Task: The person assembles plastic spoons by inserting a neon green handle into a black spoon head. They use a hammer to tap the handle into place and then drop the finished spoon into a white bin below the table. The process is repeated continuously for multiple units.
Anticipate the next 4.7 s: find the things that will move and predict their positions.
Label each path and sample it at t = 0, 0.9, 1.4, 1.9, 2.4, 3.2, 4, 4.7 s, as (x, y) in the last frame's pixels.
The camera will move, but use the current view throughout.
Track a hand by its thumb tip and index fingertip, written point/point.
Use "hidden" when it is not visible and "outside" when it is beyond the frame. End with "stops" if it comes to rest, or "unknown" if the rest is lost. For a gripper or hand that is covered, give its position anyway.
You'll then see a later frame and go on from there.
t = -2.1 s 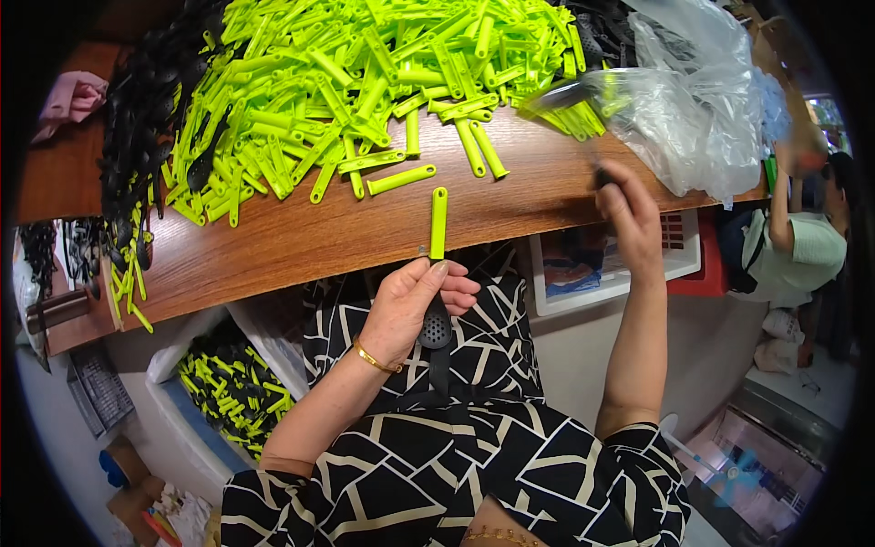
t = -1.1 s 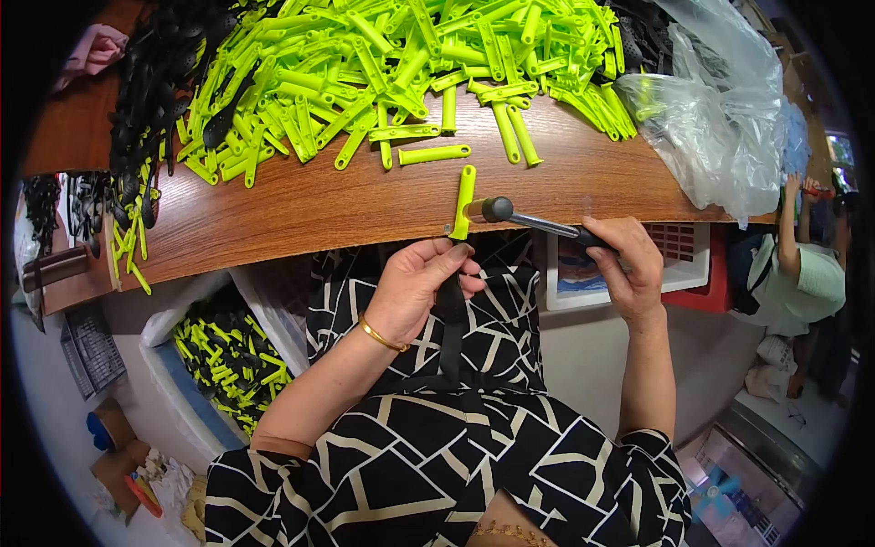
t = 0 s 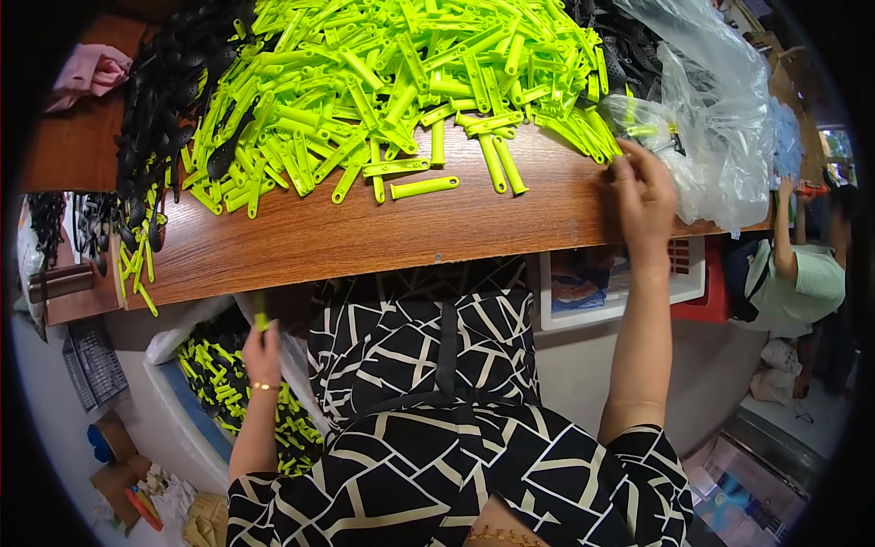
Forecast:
black slotted spoon head: hidden hidden hidden (235, 115) (371, 199) (369, 220) (411, 292) (433, 256)
neon green handle piece: (510, 165) (518, 165) (565, 162) (529, 186) (450, 233) (461, 232) (477, 252) (464, 201)
left hand: (274, 326)/(272, 326) (184, 141)/(174, 129) (178, 144)/(166, 138) (229, 116)/(237, 101) (377, 208)/(387, 187) (395, 217)/(398, 204) (437, 278)/(435, 241) (439, 251)/(445, 226)
right hand: (618, 161)/(625, 143) (534, 169)/(534, 155) (562, 163)/(565, 136) (543, 189)/(541, 176) (462, 244)/(463, 224) (455, 239)/(459, 220) (480, 250)/(476, 233) (520, 161)/(514, 148)

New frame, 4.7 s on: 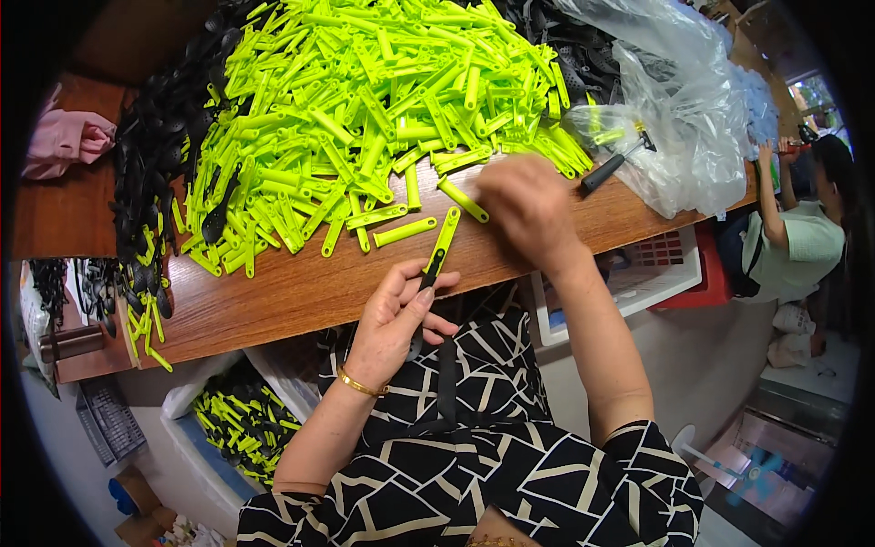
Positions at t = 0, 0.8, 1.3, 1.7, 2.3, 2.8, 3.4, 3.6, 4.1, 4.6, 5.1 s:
black slotted spoon head: (422, 294) (419, 280) (406, 273) (406, 270) (406, 271) (417, 277) (475, 261) (452, 272) (402, 238) (383, 214) (357, 235)
neon green handle piece: (444, 238) (442, 227) (428, 222) (426, 215) (423, 217) (441, 225) (513, 225) (484, 229) (431, 195) (403, 171) (370, 182)
neon green handle piece: hidden (499, 145) (477, 183) (477, 183) (477, 183) (477, 183) (477, 183) (477, 183) (477, 183) hidden hidden
neon green handle piece: hidden hidden hidden (486, 132) (467, 198) hidden hidden hidden hidden hidden hidden
left hand: (427, 289)/(430, 263) (425, 276)/(429, 255) (407, 272)/(413, 251) (407, 268)/(413, 247) (409, 267)/(411, 238) (425, 275)/(429, 250) (485, 259)/(495, 237) (458, 272)/(467, 246) (412, 242)/(414, 214) (391, 223)/(390, 193) (359, 227)/(363, 202)
right hand: (492, 192)/(484, 181) (502, 142)/(505, 118) (505, 141)/(513, 114) (491, 118)/(490, 113) (460, 209)/(449, 179) (487, 118)/(474, 103) (497, 108)/(487, 92) (484, 96)/(465, 80) (530, 118)/(512, 108) (460, 99)/(436, 89) (476, 105)/(465, 96)

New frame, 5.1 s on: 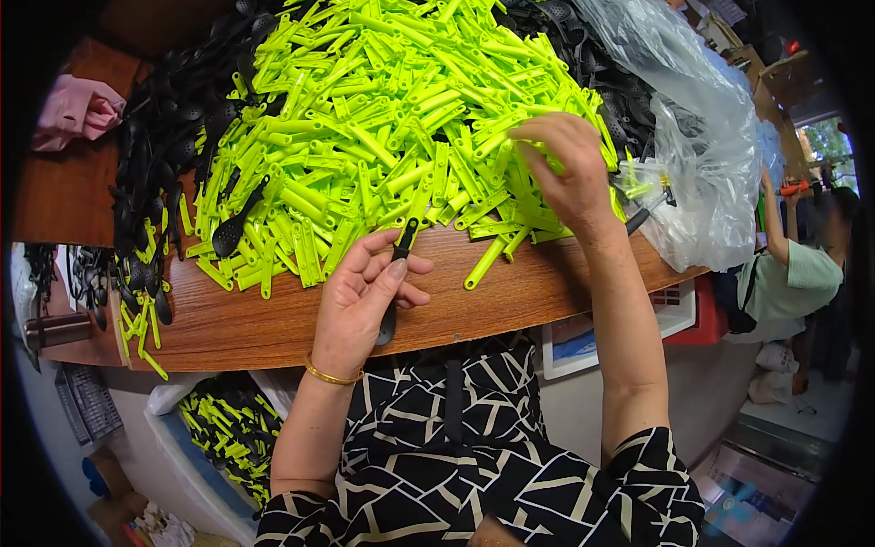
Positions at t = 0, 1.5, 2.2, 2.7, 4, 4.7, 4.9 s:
small hammer with black grip: (644, 215) (644, 215) (644, 215) (644, 215) (652, 257) (498, 356) (548, 299)
black slotted spoon head: (395, 271) (427, 306) (404, 358) hidden (420, 365) (429, 376) (425, 374)
neon green handle piece: (414, 216) (454, 287) (443, 337) (452, 339) (433, 321) (443, 318) (444, 323)
neon green handle piece: hidden (453, 284) (444, 333) (451, 336) (433, 321) (443, 318) (444, 323)
left hand: (400, 264)/(403, 235) (439, 310)/(443, 274) (414, 358)/(417, 338) (411, 356)/(411, 328) (426, 357)/(441, 365) (435, 363)/(450, 362) (431, 362)/(444, 353)
right hand: (528, 148)/(520, 137) (473, 279)/(466, 268) (442, 345)/(455, 327) (451, 351)/(453, 330) (636, 273)/(663, 244) (531, 375)/(521, 353) (569, 334)/(571, 305)

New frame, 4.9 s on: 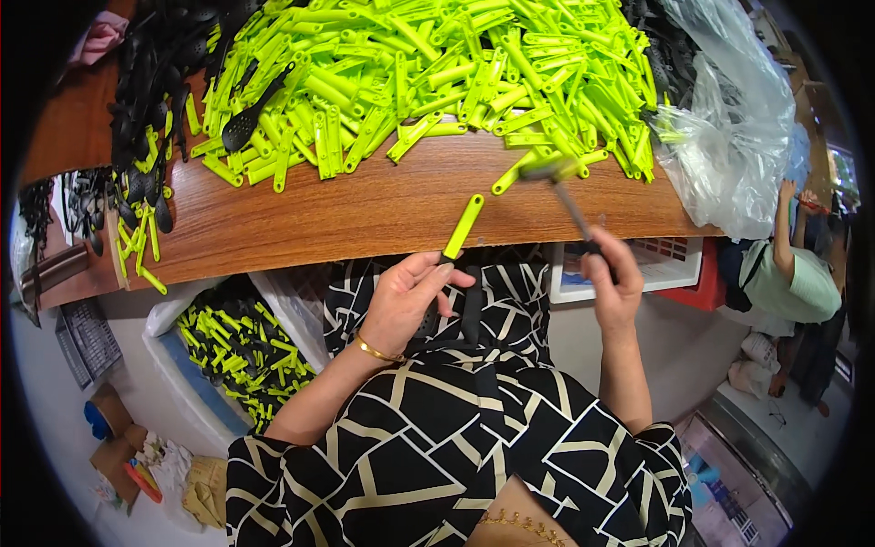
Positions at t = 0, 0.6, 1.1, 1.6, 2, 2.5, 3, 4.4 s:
small hammer with black grip: (574, 216) (655, 131) (669, 142) stops
black slotted spoon head: (252, 115) (252, 115) (252, 115) (248, 101) (450, 218) (439, 237) (442, 227) (434, 224)
neon green handle piece: (513, 174) (513, 174) (513, 174) (546, 156) (538, 212) (487, 237) (490, 235) (468, 173)
left hand: (448, 266)/(460, 258) (249, 366)/(235, 373) (217, 156)/(205, 129) (252, 120)/(252, 99) (458, 224)/(462, 202) (454, 238)/(460, 218) (451, 235)/(455, 217) (445, 214)/(453, 193)
right hand: (589, 256)/(594, 228) (619, 155)/(637, 134) (533, 146)/(541, 137) (562, 142)/(563, 134) (531, 200)/(532, 177) (506, 240)/(502, 229) (505, 237)/(506, 225) (527, 115)/(520, 101)

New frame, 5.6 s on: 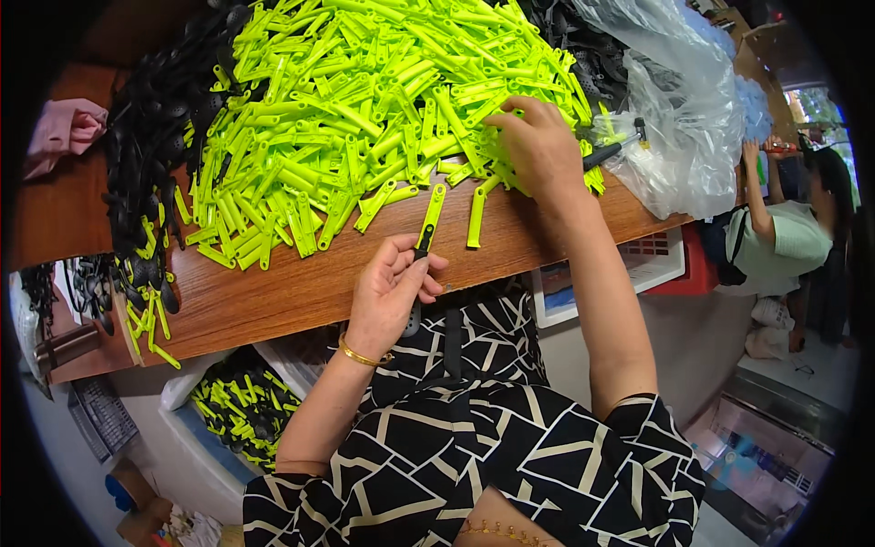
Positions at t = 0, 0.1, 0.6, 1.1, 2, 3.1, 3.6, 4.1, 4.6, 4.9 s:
black slotted spoon head: (417, 271) (417, 270) (423, 263) (410, 261) (411, 265) (402, 293) (281, 393) hidden hidden hidden
neon green handle piece: (431, 219) (431, 218) (438, 208) (421, 209) (420, 208) (437, 257) (284, 368) hidden hidden hidden
neon green handle piece: hidden hidden hidden hidden (489, 133) (438, 255) (284, 368) hidden hidden hidden
left hand: (424, 261)/(426, 243) (425, 260)/(427, 242) (429, 252)/(432, 233) (417, 250)/(418, 233) (416, 250)/(418, 231) (420, 281)/(418, 273) (286, 386)/(281, 379) (143, 333)/(126, 330) (222, 99)/(220, 85) (139, 127)/(143, 98)
right hand: (511, 137)/(497, 122) (507, 130)/(497, 118) (483, 160)/(488, 130) (501, 115)/(494, 99) (488, 147)/(495, 121) (431, 272)/(432, 240) (484, 222)/(493, 200) (484, 220)/(475, 193) (489, 231)/(480, 213) (489, 216)/(489, 201)

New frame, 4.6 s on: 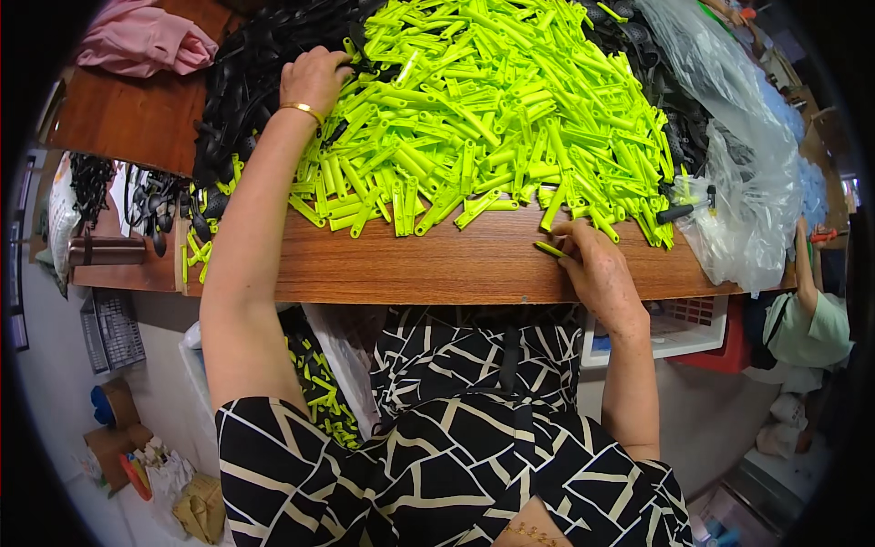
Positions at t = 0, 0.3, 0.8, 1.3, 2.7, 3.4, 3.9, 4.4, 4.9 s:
black slotted spoon head: hidden (307, 91) (478, 273) (515, 270) (495, 332) (496, 295) (506, 289) (495, 283) (505, 284)
neon green handle piece: (552, 250) (575, 237) (549, 295) (549, 268) (540, 303) (524, 236) (529, 230) (514, 224) (525, 225)
left hand: (344, 71)/(343, 58) (274, 63)/(282, 39) (460, 230)/(472, 221) (509, 283)/(522, 266) (503, 332)/(522, 330) (507, 272)/(514, 261) (514, 269)/(525, 254) (504, 263)/(513, 248) (513, 265)/(522, 253)
right hand: (569, 258)/(565, 239) (573, 244)/(576, 231) (523, 313)/(529, 302) (544, 269)/(545, 256) (515, 320)/(520, 288) (597, 182)/(604, 170) (603, 175)/(592, 161) (583, 187)/(589, 173) (597, 181)/(592, 161)

